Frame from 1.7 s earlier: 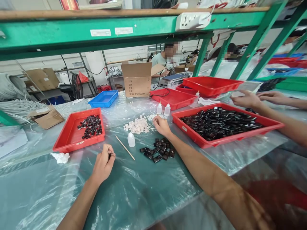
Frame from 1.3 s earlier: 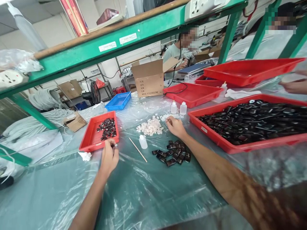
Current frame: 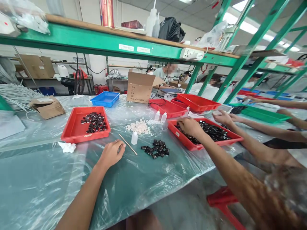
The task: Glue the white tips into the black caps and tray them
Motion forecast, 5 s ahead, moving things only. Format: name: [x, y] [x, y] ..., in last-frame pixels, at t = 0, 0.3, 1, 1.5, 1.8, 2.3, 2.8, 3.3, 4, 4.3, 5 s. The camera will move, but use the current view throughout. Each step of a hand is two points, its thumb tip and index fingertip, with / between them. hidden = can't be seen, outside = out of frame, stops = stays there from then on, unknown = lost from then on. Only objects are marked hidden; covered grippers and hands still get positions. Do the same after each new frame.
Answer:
small translucent glue bottle: [135, 137] [134, 137] [131, 137] [129, 137] [129, 137] [127, 139] [127, 139] [127, 140] [132, 134] [131, 136] [129, 139]
black plastic cap: hidden [127, 142] [122, 142] [115, 140] [115, 139] [115, 140] [116, 141] [116, 140] [115, 138] [116, 143] [117, 143]
left hand: [123, 144]/[124, 146] [130, 147]/[127, 134] [124, 142]/[124, 146] [117, 140]/[118, 139] [118, 140]/[119, 139] [116, 141]/[118, 140] [116, 143]/[119, 141] [116, 143]/[119, 141] [116, 140]/[119, 139] [121, 142]/[120, 143] [119, 143]/[120, 144]

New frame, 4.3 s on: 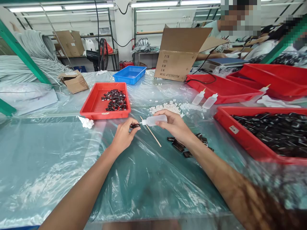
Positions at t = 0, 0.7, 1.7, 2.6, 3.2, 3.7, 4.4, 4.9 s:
small translucent glue bottle: [155, 120] [153, 125] [172, 100] [158, 118] stops
black plastic cap: [134, 126] [135, 127] [138, 125] [142, 127] [146, 131] [144, 127] stops
left hand: [140, 126]/[139, 127] [138, 127]/[138, 128] [142, 125]/[140, 125] [147, 129]/[141, 134] [148, 132]/[151, 132] [146, 130]/[139, 136] [147, 132]/[141, 139] [147, 132]/[143, 138]
right hand: [154, 122]/[153, 117] [154, 128]/[150, 122] [176, 98]/[172, 102] [176, 104]/[175, 100] [174, 117]/[176, 114] [152, 127]/[152, 128] [150, 127]/[152, 130] [148, 128]/[147, 131]

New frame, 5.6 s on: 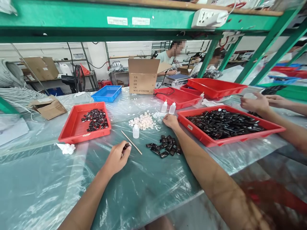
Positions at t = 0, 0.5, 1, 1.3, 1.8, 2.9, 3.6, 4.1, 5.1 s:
black plastic cap: [127, 146] [127, 154] [125, 150] [126, 150] [126, 149] [129, 152] [127, 150] [129, 156] [121, 145]
left hand: [130, 147]/[130, 150] [132, 155]/[127, 150] [131, 150]/[125, 149] [124, 142]/[123, 148] [126, 143]/[124, 148] [130, 144]/[128, 151] [130, 142]/[125, 149] [128, 148]/[126, 153] [119, 141]/[119, 142]
right hand: [160, 118]/[163, 116] [158, 120]/[161, 118] [154, 119]/[153, 120] [129, 149]/[132, 150] [130, 150]/[133, 152] [135, 152]/[134, 155] [127, 150]/[130, 151] [129, 157]/[132, 152] [133, 144]/[136, 138]

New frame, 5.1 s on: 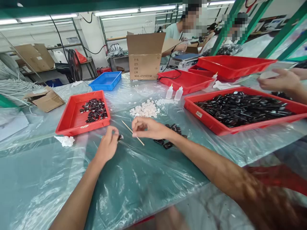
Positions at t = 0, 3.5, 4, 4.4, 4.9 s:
black plastic cap: hidden hidden [205, 89] [122, 121] [116, 137]
right hand: [132, 136]/[135, 129] [202, 93]/[201, 96] [195, 85]/[193, 86] [126, 122]/[125, 118] [125, 133]/[125, 132]

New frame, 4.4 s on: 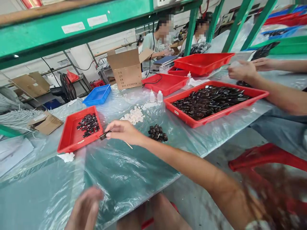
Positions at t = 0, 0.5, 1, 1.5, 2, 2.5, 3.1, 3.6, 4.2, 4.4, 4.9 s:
small translucent glue bottle: [125, 127] [125, 127] [124, 131] [118, 141] [116, 142] [117, 143] [118, 138] [119, 135] [118, 140] [118, 143] [116, 145]
black plastic cap: [104, 135] [106, 148] [107, 148] [103, 149] [105, 148] [106, 148] [107, 148] [102, 150] [106, 149] stops
right hand: [106, 136]/[108, 132] [111, 144]/[111, 143] [124, 136]/[123, 129] [118, 145]/[114, 140] [114, 147]/[110, 143] [115, 147]/[111, 144] [116, 143]/[115, 138] [114, 139]/[117, 134] [115, 145]/[116, 138] [116, 148]/[113, 142] [115, 149]/[111, 147]

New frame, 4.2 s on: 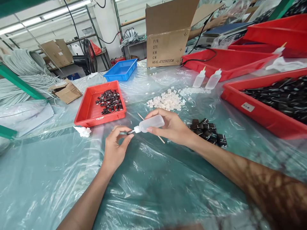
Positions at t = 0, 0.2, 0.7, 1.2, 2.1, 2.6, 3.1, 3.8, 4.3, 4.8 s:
small translucent glue bottle: [150, 124] [149, 129] [149, 132] [148, 132] [144, 115] [143, 122] stops
black plastic cap: [130, 132] [128, 134] [128, 134] [128, 135] [126, 131] [141, 131] [150, 131] [140, 133] [143, 135] [152, 149]
left hand: [132, 134]/[132, 131] [132, 134]/[133, 132] [130, 134]/[133, 133] [130, 135]/[133, 133] [130, 132]/[129, 129] [145, 134]/[144, 129] [151, 134]/[152, 132] [145, 131]/[146, 133] [151, 134]/[148, 135] [159, 148]/[157, 145]
right hand: [145, 130]/[146, 121] [146, 134]/[144, 126] [146, 136]/[142, 132] [146, 136]/[142, 132] [144, 119]/[143, 116] [159, 108]/[159, 104] [167, 106]/[167, 108] [142, 131]/[144, 131] [166, 99]/[163, 103] [193, 91]/[198, 88]

